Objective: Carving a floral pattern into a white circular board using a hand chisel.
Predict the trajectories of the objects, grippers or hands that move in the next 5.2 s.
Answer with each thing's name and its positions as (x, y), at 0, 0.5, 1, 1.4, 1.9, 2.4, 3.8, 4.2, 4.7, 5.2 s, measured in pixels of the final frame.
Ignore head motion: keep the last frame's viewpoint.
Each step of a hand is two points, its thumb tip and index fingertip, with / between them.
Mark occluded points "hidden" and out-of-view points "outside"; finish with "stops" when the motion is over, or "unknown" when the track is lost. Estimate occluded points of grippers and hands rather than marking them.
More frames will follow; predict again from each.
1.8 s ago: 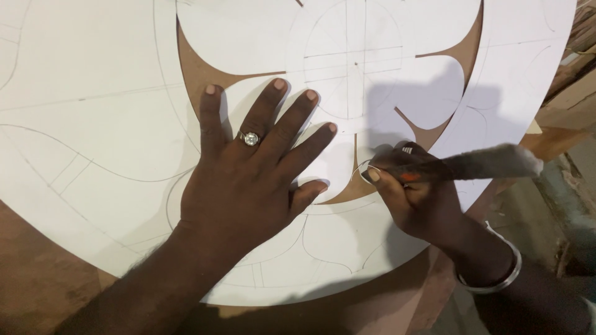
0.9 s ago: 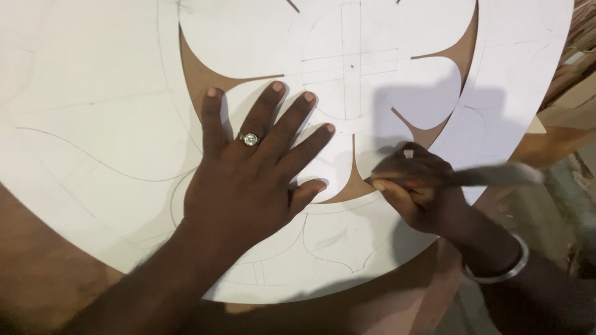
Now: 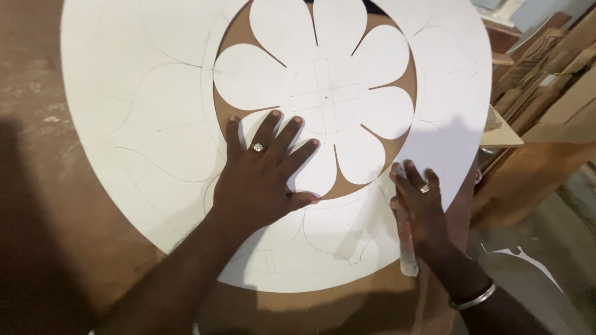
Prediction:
white circular board with flower cutout: (327, 98) (337, 94) (353, 111) (363, 140) (346, 153) (341, 169) (345, 184) (345, 190) stops
flat metal hand chisel: (404, 223) (408, 240) (385, 268) (380, 275) (378, 256) (352, 289) (445, 220) (444, 196) (485, 135) (437, 132)
left hand: (314, 203)/(312, 143) (317, 214)/(309, 164) (312, 201)/(296, 161) (303, 159)/(282, 113) (297, 170)/(287, 84) (296, 145)/(294, 87) (305, 167)/(309, 119) (307, 155)/(305, 107) (313, 152)/(308, 112) (315, 150)/(309, 111)
right hand: (399, 200)/(397, 171) (396, 221)/(398, 191) (380, 254)/(373, 227) (351, 258)/(335, 234) (370, 239)/(373, 211) (350, 271)/(353, 239) (402, 208)/(394, 196) (392, 183)/(388, 177) (456, 126)/(445, 129) (383, 130)/(380, 132)

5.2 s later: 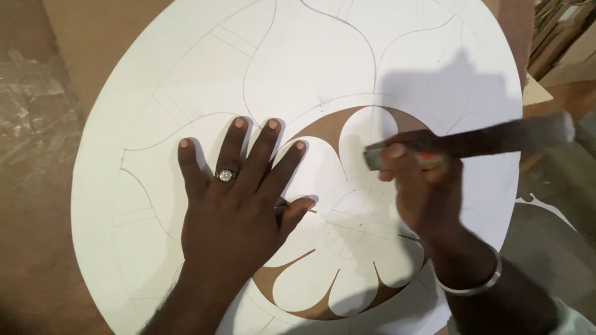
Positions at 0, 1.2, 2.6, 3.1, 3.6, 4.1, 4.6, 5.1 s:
flat metal hand chisel: (468, 142) (437, 120) (439, 122) (438, 114) (438, 114) (436, 116) (433, 120) (431, 123)
right hand: (394, 146)/(390, 148) (366, 128)/(359, 141) (367, 127)/(359, 137) (362, 126)/(355, 138) (361, 127)/(355, 141) (359, 130)/(353, 143) (358, 137)/(352, 151) (353, 139)/(349, 150)

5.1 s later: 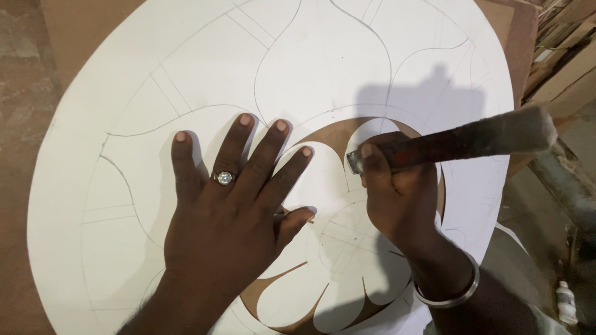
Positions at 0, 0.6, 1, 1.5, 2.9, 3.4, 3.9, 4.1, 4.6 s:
white circular board with flower cutout: (353, 236) (353, 236) (353, 236) (353, 236) (353, 236) (367, 238) (364, 220) (371, 213) (359, 118)
flat metal hand chisel: (451, 144) (447, 150) (445, 156) (439, 158) (430, 172) (477, 232) (390, 257) (387, 209) (306, 137)
left hand: (315, 212)/(300, 149) (314, 212)/(300, 149) (313, 212)/(299, 150) (312, 211)/(297, 150) (312, 213)/(298, 149) (308, 193)/(297, 110) (314, 212)/(285, 122) (306, 277)/(274, 192) outside/(388, 295)
right hand: (368, 148)/(361, 159) (363, 154)/(359, 164) (361, 161)/(359, 167) (360, 166)/(357, 170) (362, 184)/(358, 186) (408, 207)/(401, 183) (386, 237)/(395, 198) (381, 197)/(392, 157) (293, 123)/(263, 76)

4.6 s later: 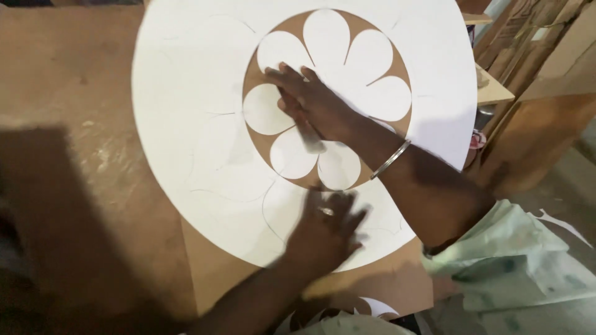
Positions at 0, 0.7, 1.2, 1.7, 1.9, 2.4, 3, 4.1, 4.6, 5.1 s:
white circular board with flower cutout: (328, 98) (328, 98) (340, 84) (340, 84) (340, 84) (340, 84) (336, 90) (321, 70) (323, 77) (323, 77)
flat metal hand chisel: (298, 114) (302, 93) (407, 105) (391, 96) (391, 97) (382, 100) (417, 132) (402, 119) (394, 105) (393, 106)
left hand: (358, 243)/(359, 206) (326, 215)/(304, 164) (298, 175)/(293, 134) (300, 171)/(296, 135) (301, 171)/(297, 136) (303, 172)/(298, 136) (303, 179)/(296, 141) (318, 153)/(304, 113) (315, 149)/(302, 118) (313, 145)/(302, 113)
right hand: (289, 106)/(269, 80) (291, 80)/(274, 53) (362, 125)/(352, 122) (345, 125)/(348, 124) (345, 128)/(347, 126) (344, 131)/(347, 128) (387, 135)/(382, 138) (356, 121)/(351, 123) (346, 111)/(343, 116) (345, 110)/(342, 116)

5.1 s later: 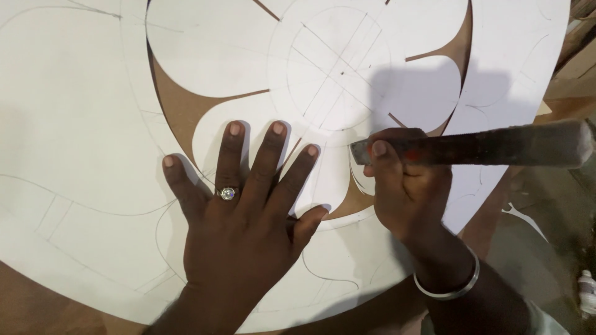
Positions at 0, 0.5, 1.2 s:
flat metal hand chisel: (470, 149) (470, 143) (464, 117)

